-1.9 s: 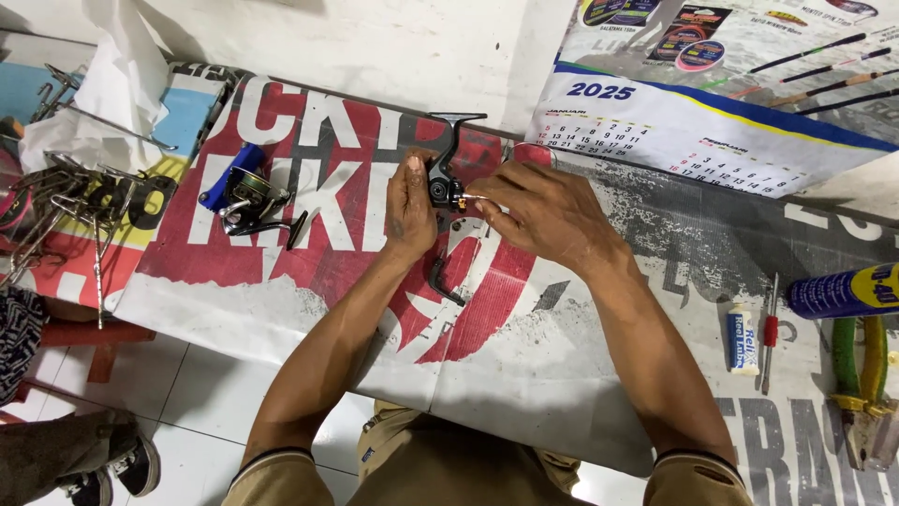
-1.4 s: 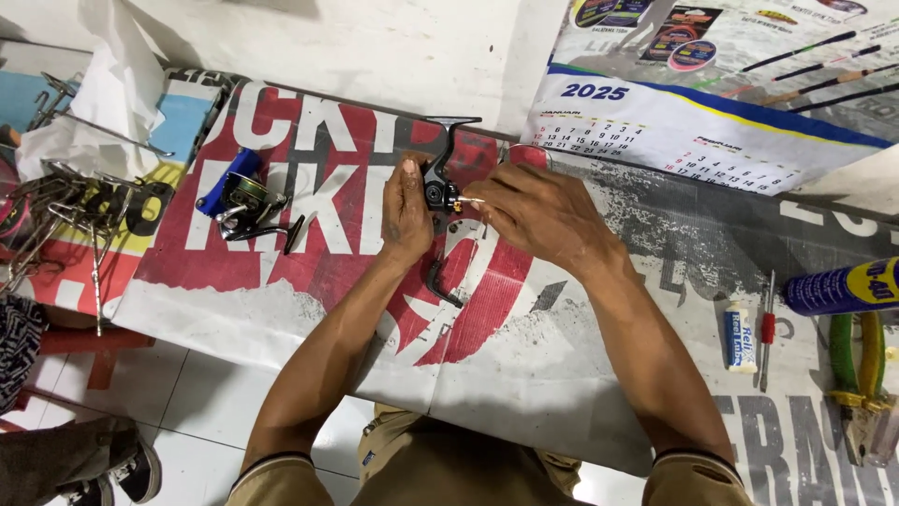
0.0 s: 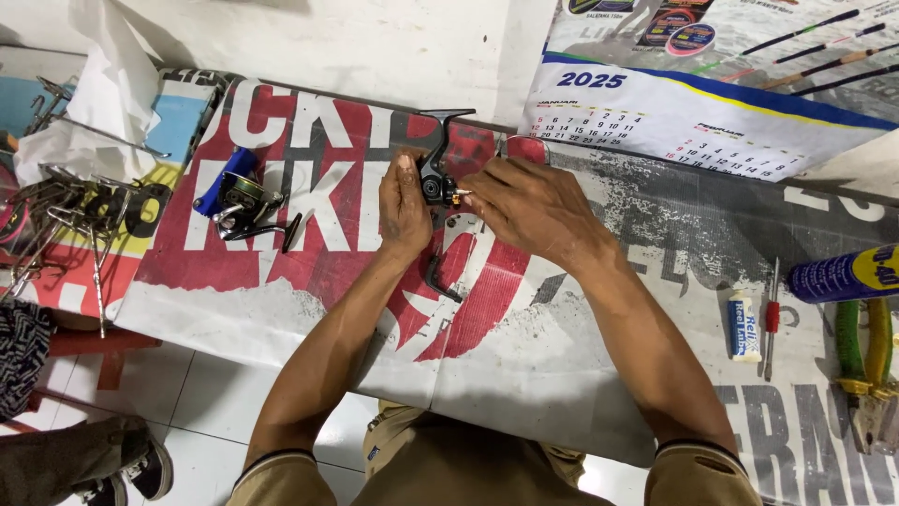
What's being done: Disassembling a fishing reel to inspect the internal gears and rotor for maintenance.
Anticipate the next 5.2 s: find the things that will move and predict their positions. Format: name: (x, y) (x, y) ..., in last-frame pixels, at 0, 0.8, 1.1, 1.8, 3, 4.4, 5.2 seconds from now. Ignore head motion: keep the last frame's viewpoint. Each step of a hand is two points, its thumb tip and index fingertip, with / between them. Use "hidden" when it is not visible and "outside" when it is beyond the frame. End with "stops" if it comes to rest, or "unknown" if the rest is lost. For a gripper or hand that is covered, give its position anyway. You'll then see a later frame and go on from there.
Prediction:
black fishing reel body with shaft: (435, 183) (436, 181) (443, 187) (462, 189) (498, 200) (431, 161) (414, 157)
small brownish rag: hidden hidden hidden hidden hidden (473, 172) (438, 170)
left hand: (402, 159)/(433, 170) (397, 155)/(432, 157) (417, 167)/(446, 165) (442, 188)/(447, 163) (459, 199)/(466, 214) (409, 160)/(407, 126) (382, 156)/(383, 114)
right hand: (475, 198)/(467, 190) (485, 196)/(467, 189) (490, 187)/(473, 175) (506, 168)/(490, 131) (530, 158)/(519, 124) (471, 177)/(469, 157) (461, 191)/(449, 177)

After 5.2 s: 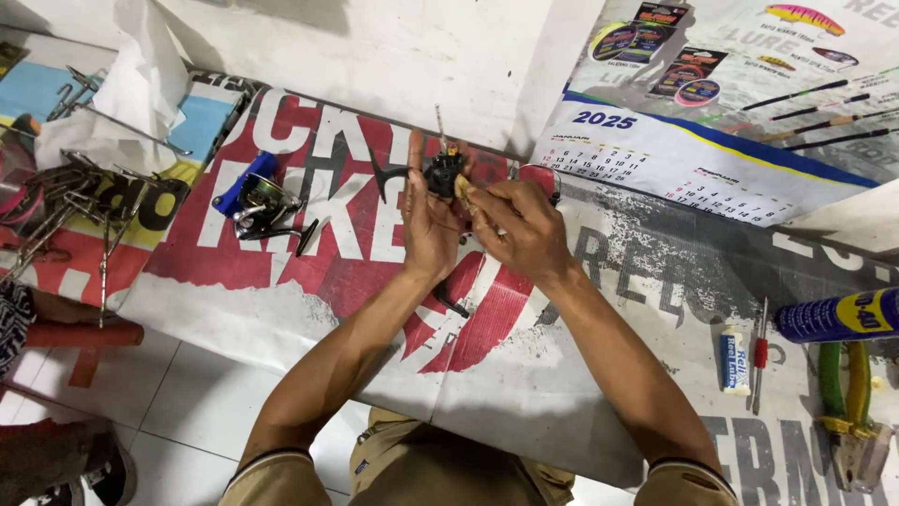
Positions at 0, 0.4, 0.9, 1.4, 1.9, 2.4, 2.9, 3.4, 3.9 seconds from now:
black fishing reel body with shaft: (442, 174) (445, 175) (452, 186) (457, 186) (432, 190) (435, 204) (467, 212) stops
small brownish rag: (464, 188) (472, 193) (477, 188) (473, 193) (451, 216) hidden hidden hidden hidden
left hand: (415, 171)/(417, 132) (416, 168)/(423, 131) (422, 175)/(433, 138) (432, 179)/(444, 146) (408, 170)/(440, 148) (406, 170)/(444, 179) (448, 185)/(473, 198) (464, 196)/(476, 196) (460, 183)/(477, 216)
right hand: (483, 209)/(474, 196) (482, 211)/(471, 204) (486, 204)/(473, 189) (484, 212)/(473, 199) (459, 238)/(449, 229) (451, 251)/(444, 241) (508, 212)/(497, 202) (505, 210)/(505, 214) (510, 213)/(506, 215)

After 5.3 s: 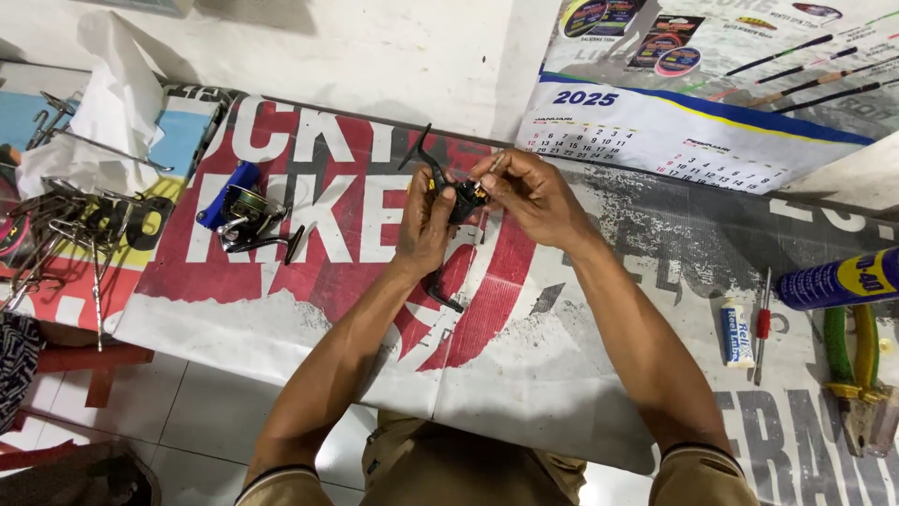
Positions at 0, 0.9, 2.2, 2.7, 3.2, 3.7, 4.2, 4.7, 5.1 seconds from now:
black fishing reel body with shaft: (457, 200) (447, 189) (434, 209) (449, 198) (447, 199) (442, 198) (447, 203) stops
small brownish rag: hidden (416, 177) (398, 172) hidden hidden hidden hidden hidden hidden
left hand: (447, 183)/(459, 176) (404, 174)/(394, 133) (412, 160)/(387, 126) (414, 165)/(427, 156) (415, 178)/(463, 203) (414, 181)/(438, 216) (426, 184)/(432, 218) stops
right hand: (490, 179)/(477, 169) (477, 178)/(470, 175) (463, 191)/(454, 192) (483, 171)/(481, 177) (480, 182)/(472, 176) (478, 198)/(476, 188) (488, 212)/(488, 202) stops

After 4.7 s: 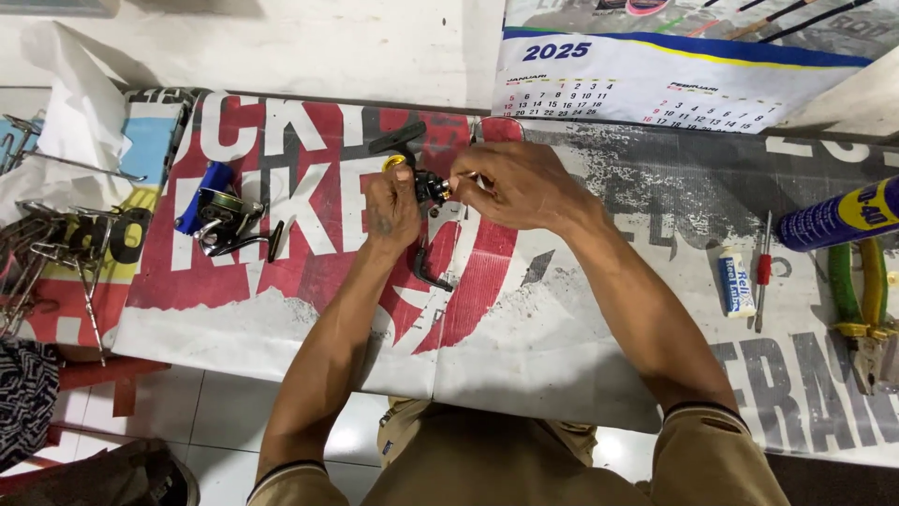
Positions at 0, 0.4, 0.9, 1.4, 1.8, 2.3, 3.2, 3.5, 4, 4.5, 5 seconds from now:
left hand: (399, 168)/(404, 204) (399, 167)/(407, 203) (408, 168)/(412, 201) (407, 171)/(414, 200) (410, 168)/(413, 208) (404, 173)/(416, 207) (405, 171)/(415, 206) (406, 173)/(414, 208) (403, 173)/(412, 208) (402, 177)/(413, 210) (366, 192)/(450, 180)
right hand: (458, 184)/(458, 188) (457, 187)/(461, 184) (462, 184)/(469, 194) (458, 185)/(465, 187) (458, 184)/(465, 190) (457, 183)/(467, 191) (462, 182)/(467, 194) (463, 186)/(466, 197) (460, 183)/(482, 199) (457, 188)/(470, 194) (466, 170)/(468, 169)

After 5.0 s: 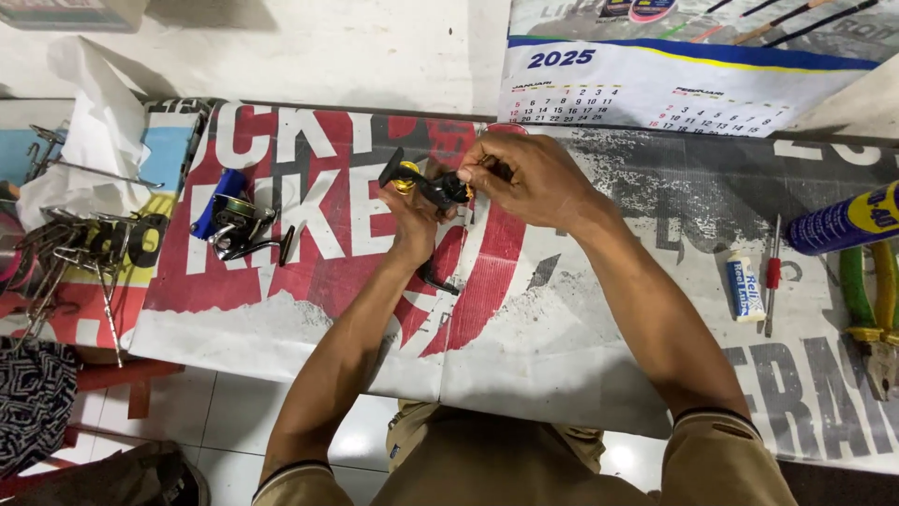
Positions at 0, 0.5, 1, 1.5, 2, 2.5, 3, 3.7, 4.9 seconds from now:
black fishing reel body with shaft: (442, 190) (446, 196) (438, 195) (436, 191) (431, 180) stops
left hand: (371, 194)/(455, 183) (441, 208)/(434, 201) (469, 222)/(442, 174) (468, 194)/(440, 174) (435, 191)/(447, 154) (402, 177)/(432, 181) (399, 171)/(425, 178) (403, 170)/(429, 168) (401, 178)/(417, 158)
right hand: (468, 172)/(470, 170) (472, 180)/(469, 173) (468, 193)/(457, 177) (456, 187)/(441, 178) (458, 177)/(451, 170) (458, 169)/(460, 177) (454, 176)/(450, 173) (461, 178)/(463, 181) (462, 170)/(472, 183)

